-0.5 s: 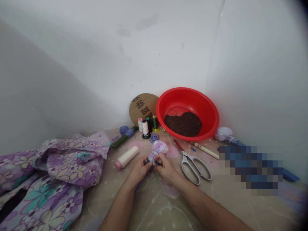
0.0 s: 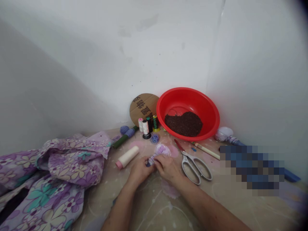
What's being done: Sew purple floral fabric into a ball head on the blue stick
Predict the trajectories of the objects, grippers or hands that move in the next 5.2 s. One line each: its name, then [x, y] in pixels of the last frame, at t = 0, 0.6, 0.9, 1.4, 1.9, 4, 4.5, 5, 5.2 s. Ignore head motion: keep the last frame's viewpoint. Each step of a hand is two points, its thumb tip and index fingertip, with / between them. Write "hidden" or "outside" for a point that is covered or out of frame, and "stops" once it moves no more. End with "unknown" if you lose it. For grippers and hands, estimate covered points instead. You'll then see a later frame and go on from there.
sewing needle with thread: [155, 160] [153, 156] [152, 154] [159, 147] [168, 137] [171, 145] [178, 143] [178, 139] [161, 151]
right hand: [156, 161]/[154, 161] [155, 164]/[153, 163] [152, 160]/[152, 164] [153, 157]/[153, 161] [175, 136]/[173, 137] [177, 145]/[176, 145] [194, 137]/[193, 135] [179, 139]/[179, 137] [161, 153]/[161, 155]

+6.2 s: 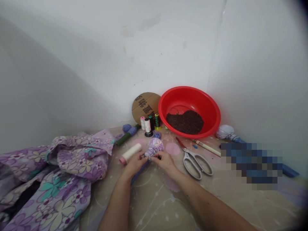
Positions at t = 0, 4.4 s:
sewing needle with thread: [154, 156] [169, 144]
right hand: [153, 157]/[153, 159] [171, 145]/[171, 146]

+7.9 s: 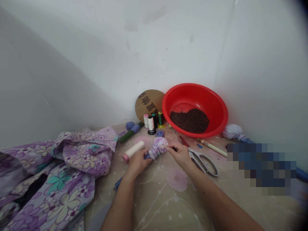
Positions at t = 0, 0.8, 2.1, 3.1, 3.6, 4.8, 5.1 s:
blue stick with purple floral fabric ball head: [151, 154] [152, 154] [152, 154] [152, 153] hidden [155, 153] [157, 153]
sewing needle with thread: [167, 147] [159, 153] [157, 159] [157, 157] [157, 157] [159, 157] hidden
left hand: [151, 160]/[152, 152] [151, 153]/[151, 152] stops
right hand: [167, 147]/[166, 150] [160, 155]/[157, 158] [160, 161]/[154, 157] [159, 160]/[156, 158] [159, 160]/[157, 159] [160, 157]/[158, 158] [161, 157]/[160, 157]

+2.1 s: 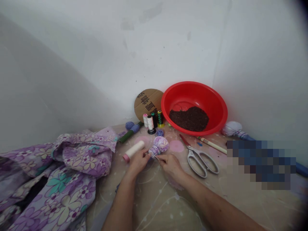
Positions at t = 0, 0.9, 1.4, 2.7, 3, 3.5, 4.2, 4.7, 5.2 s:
blue stick with purple floral fabric ball head: [152, 153] [152, 153] hidden [155, 153] [157, 153] [158, 152] [157, 154] [156, 155] [155, 156]
right hand: [161, 160]/[154, 157] [159, 160]/[156, 158] [159, 159]/[157, 159] [160, 156]/[158, 157] [161, 156]/[160, 156] [163, 157]/[160, 154] [164, 149]/[162, 149] [159, 152]/[160, 153] [158, 149]/[159, 152]

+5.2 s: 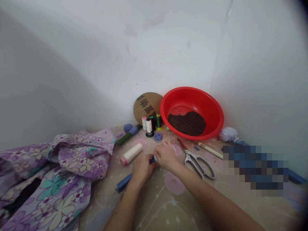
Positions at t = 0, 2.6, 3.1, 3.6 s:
right hand: [156, 152]/[157, 155] [174, 136]/[173, 139] [161, 155]/[160, 157] [174, 136]/[171, 137]

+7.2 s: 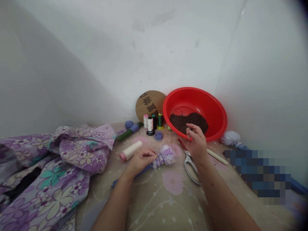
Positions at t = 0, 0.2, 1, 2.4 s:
blue stick with purple floral fabric ball head: [153, 164] [154, 163] [155, 162] [144, 150]
sewing needle with thread: [188, 130] [181, 130] [172, 134] [218, 128]
left hand: [158, 158]/[157, 161] [165, 170]/[162, 178] [157, 163]/[154, 166] [146, 151]/[145, 154]
right hand: [190, 132]/[188, 126] [183, 132]/[180, 133] [173, 137]/[169, 136] [222, 127]/[216, 123]

